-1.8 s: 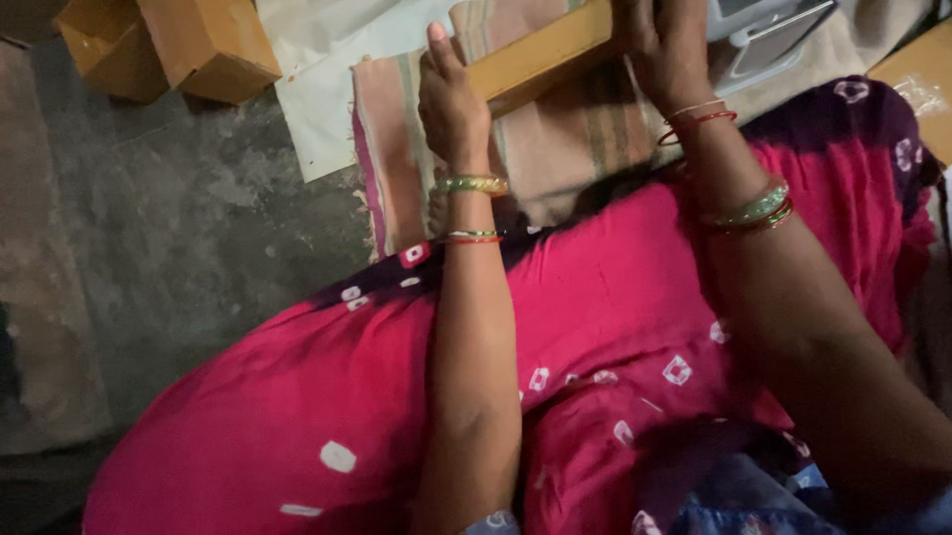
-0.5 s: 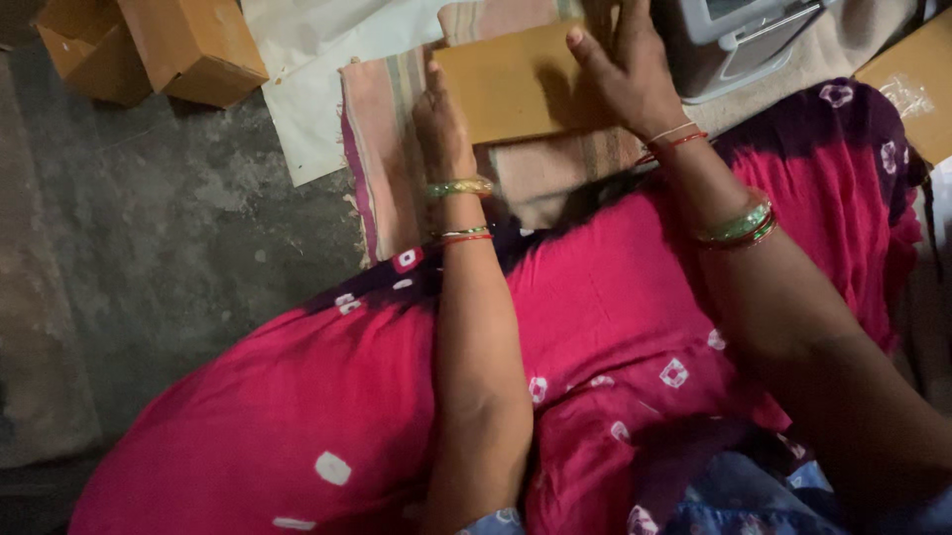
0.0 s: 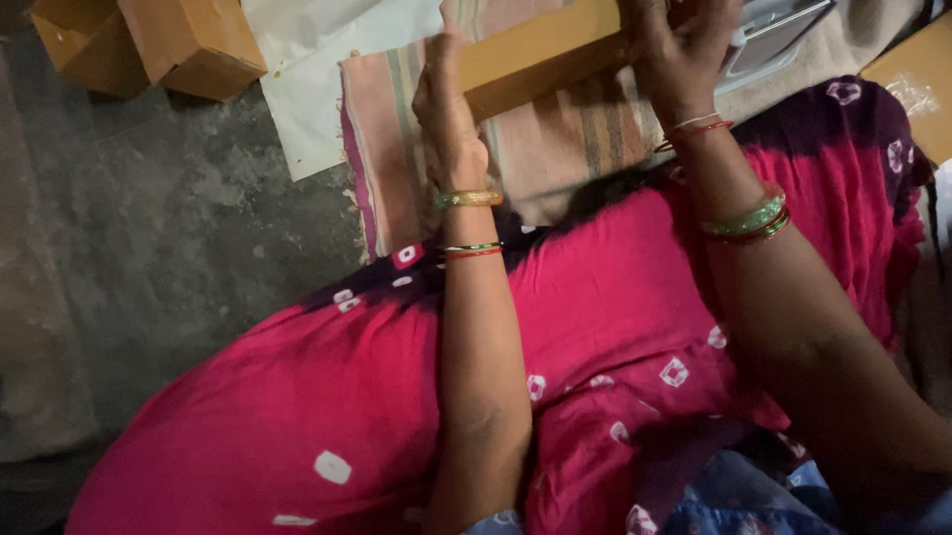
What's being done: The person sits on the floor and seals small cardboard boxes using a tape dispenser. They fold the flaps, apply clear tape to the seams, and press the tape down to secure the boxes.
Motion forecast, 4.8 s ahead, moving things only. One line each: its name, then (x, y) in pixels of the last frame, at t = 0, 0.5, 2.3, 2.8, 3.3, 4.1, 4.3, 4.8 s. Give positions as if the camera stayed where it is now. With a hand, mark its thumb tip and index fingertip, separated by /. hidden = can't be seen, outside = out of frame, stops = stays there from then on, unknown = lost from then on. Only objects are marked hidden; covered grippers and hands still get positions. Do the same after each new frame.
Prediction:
small brown cardboard box: (543, 55) (546, 56) outside hidden hidden hidden hidden hidden
left hand: (439, 35)/(451, 37) (460, 35)/(459, 32) (581, 64)/(577, 55) (583, 60)/(579, 52) (467, 52)/(477, 35) (533, 57)/(515, 7) (545, 53)/(534, 15) (525, 56)/(528, 26)

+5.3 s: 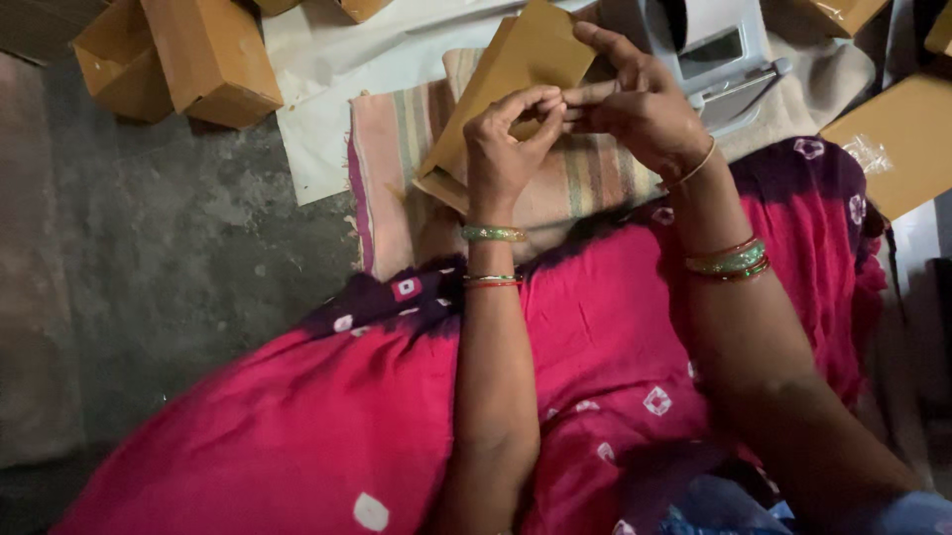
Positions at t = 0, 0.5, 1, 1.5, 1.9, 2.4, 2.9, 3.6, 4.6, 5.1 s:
small brown cardboard box: (506, 92) (506, 92) (541, 97) (503, 58) (567, 41) (563, 50) (579, 51) (525, 34) (523, 48) (523, 60)
left hand: (559, 107)/(551, 87) (520, 94)/(510, 100) (495, 120)/(479, 139) (514, 98)/(489, 62) (576, 142)/(556, 61) (596, 116)/outside (602, 102)/outside (551, 66)/outside (487, 42)/(476, 30) (541, 80)/outside
right hand: (596, 108)/(581, 28) (579, 123)/(575, 50) (607, 97)/(601, 81) (579, 75)/(594, 39) (565, 101)/(578, 34) (547, 147)/(562, 60) (552, 154)/(561, 58) (521, 170)/(590, 11) (552, 111)/(593, 8) (545, 140)/(574, 27)

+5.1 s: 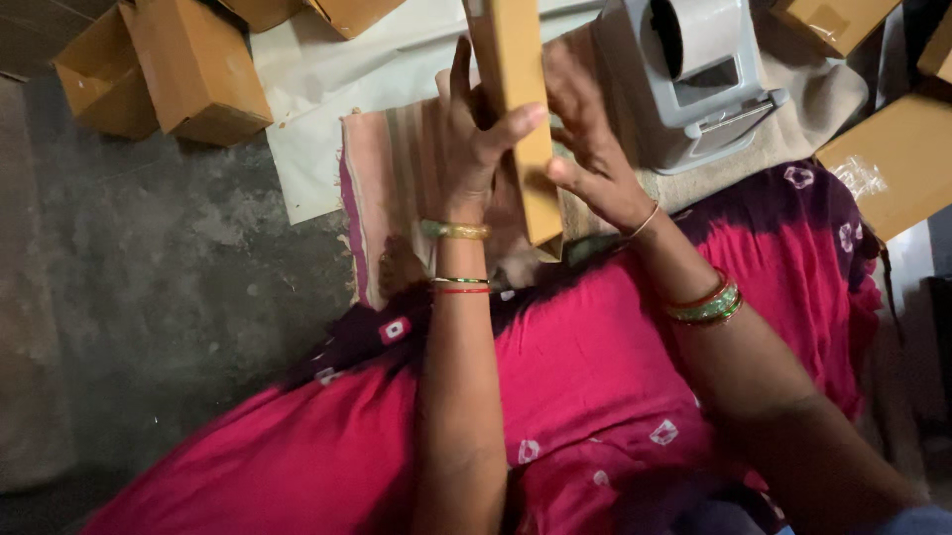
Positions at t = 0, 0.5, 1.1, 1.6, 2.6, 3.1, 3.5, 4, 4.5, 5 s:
small brown cardboard box: (518, 104) (512, 108) (512, 106) (506, 97) (575, 110) (566, 113) stops
left hand: (536, 116)/(479, 31) (527, 131)/(495, 32) (526, 108)/(506, 44) (505, 83)/(469, 46) (545, 67)/(498, 16) (538, 53)/(485, 16) (517, 54)/(480, 29) (497, 44)/(486, 51) (498, 59)/(495, 58) (496, 40)/(491, 50)
right hand: (541, 174)/(568, 61) (527, 203)/(568, 62) (524, 210)/(578, 51) (536, 158)/(578, 51) (627, 73)/(682, 7) (633, 69)/outside (633, 71)/outside (631, 70)/(655, 9) (638, 75)/outside (636, 60)/outside

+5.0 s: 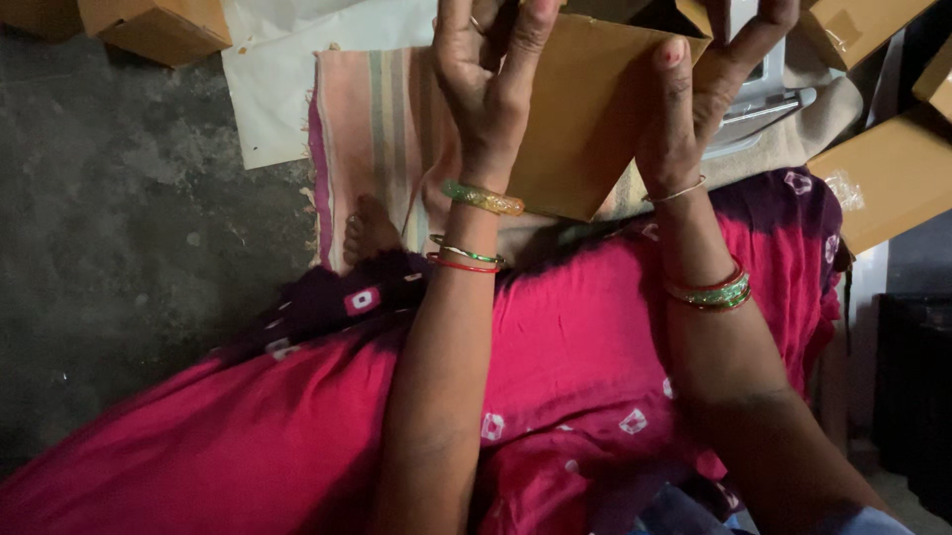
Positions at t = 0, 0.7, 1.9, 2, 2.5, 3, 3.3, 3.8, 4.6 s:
small brown cardboard box: (592, 104) (599, 104) (591, 111) (588, 107) (548, 85) (563, 88) (568, 95) (564, 95) (581, 108)
strip of clear tape: hidden hidden hidden hidden hidden (822, 68) (815, 111) (773, 139) (604, 100)
left hand: outside/(532, 8) (577, 31)/(570, 14) (587, 36)/outside (572, 28)/outside (500, 8)/outside (522, 13)/outside (517, 6)/outside (517, 7)/outside (546, 19)/(540, 23)
right hand: (673, 55)/outside (723, 47)/(770, 5) (652, 43)/(692, 4) (676, 48)/outside (802, 68)/(818, 73) (855, 96)/(850, 88) (817, 128)/(816, 142) (789, 129)/(808, 138) (643, 77)/(646, 72)

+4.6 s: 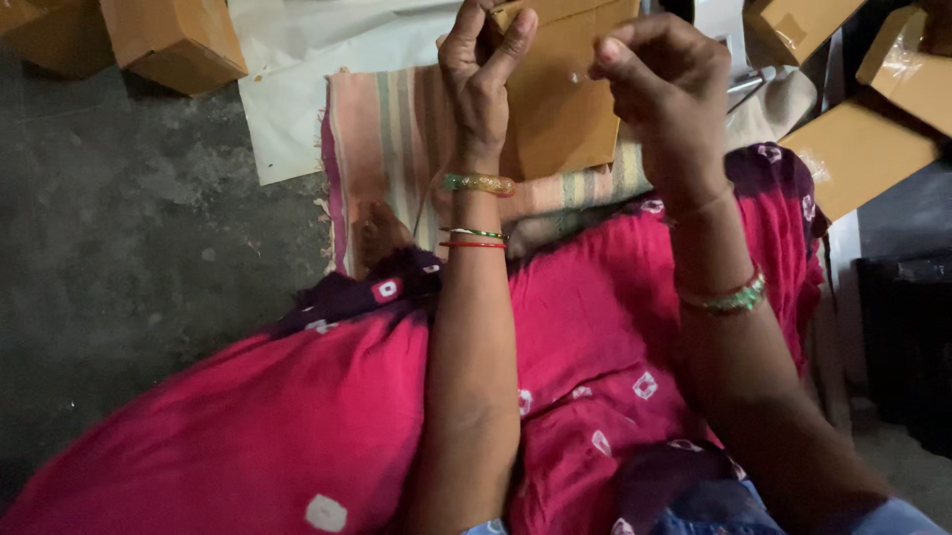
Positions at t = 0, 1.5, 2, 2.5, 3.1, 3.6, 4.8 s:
small brown cardboard box: (562, 86) (587, 94) (577, 96) (541, 88) (560, 96) (576, 90) (585, 95)
left hand: (528, 15)/(523, 19) (555, 23)/(551, 29) (529, 15)/(530, 15) (413, 27)/(408, 18) (471, 33)/(491, 16) (487, 27)/(512, 29) (520, 43)/(537, 37)
right hand: (610, 47)/(612, 45) (654, 3)/(671, 3) (586, 29)/outside (644, 59)/(624, 7) (595, 102)/(637, 35) (624, 83)/(672, 28) (647, 75)/(698, 29)

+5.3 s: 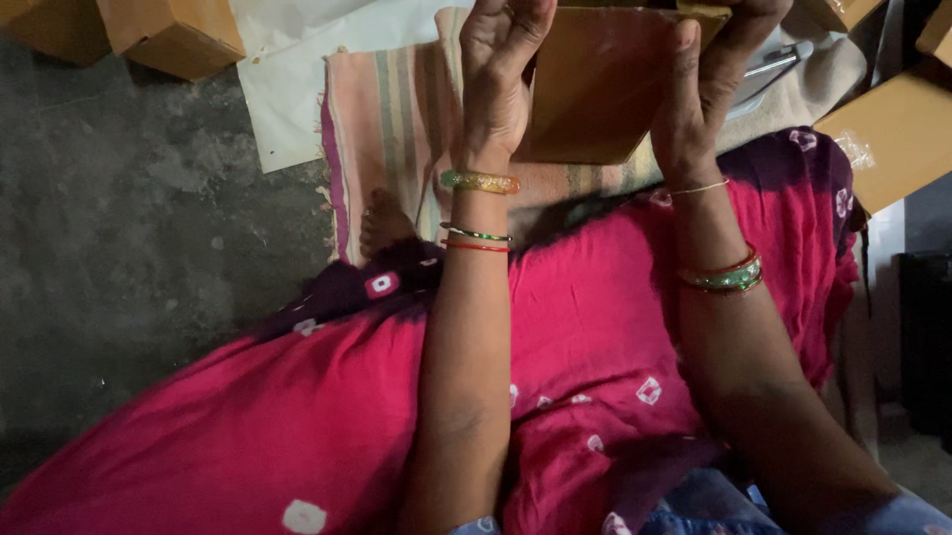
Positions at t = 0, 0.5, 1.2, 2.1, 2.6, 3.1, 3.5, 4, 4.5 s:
small brown cardboard box: (602, 77) (593, 78) (593, 78) (598, 75) (603, 69) (605, 74) (557, 52) stops
strip of clear tape: hidden hidden hidden hidden hidden hidden hidden (791, 20) (814, 13)
left hand: (546, 7)/outside (540, 7)/(543, 0) (561, 18)/(550, 5) (591, 29)/(581, 2) (577, 11)/outside (614, 21)/outside (552, 5)/outside outside outside
right hand: (686, 45)/outside (673, 31)/outside (664, 37)/outside (658, 24)/outside (660, 16)/outside (654, 12)/outside outside (814, 40)/(811, 32) (827, 51)/(833, 48)

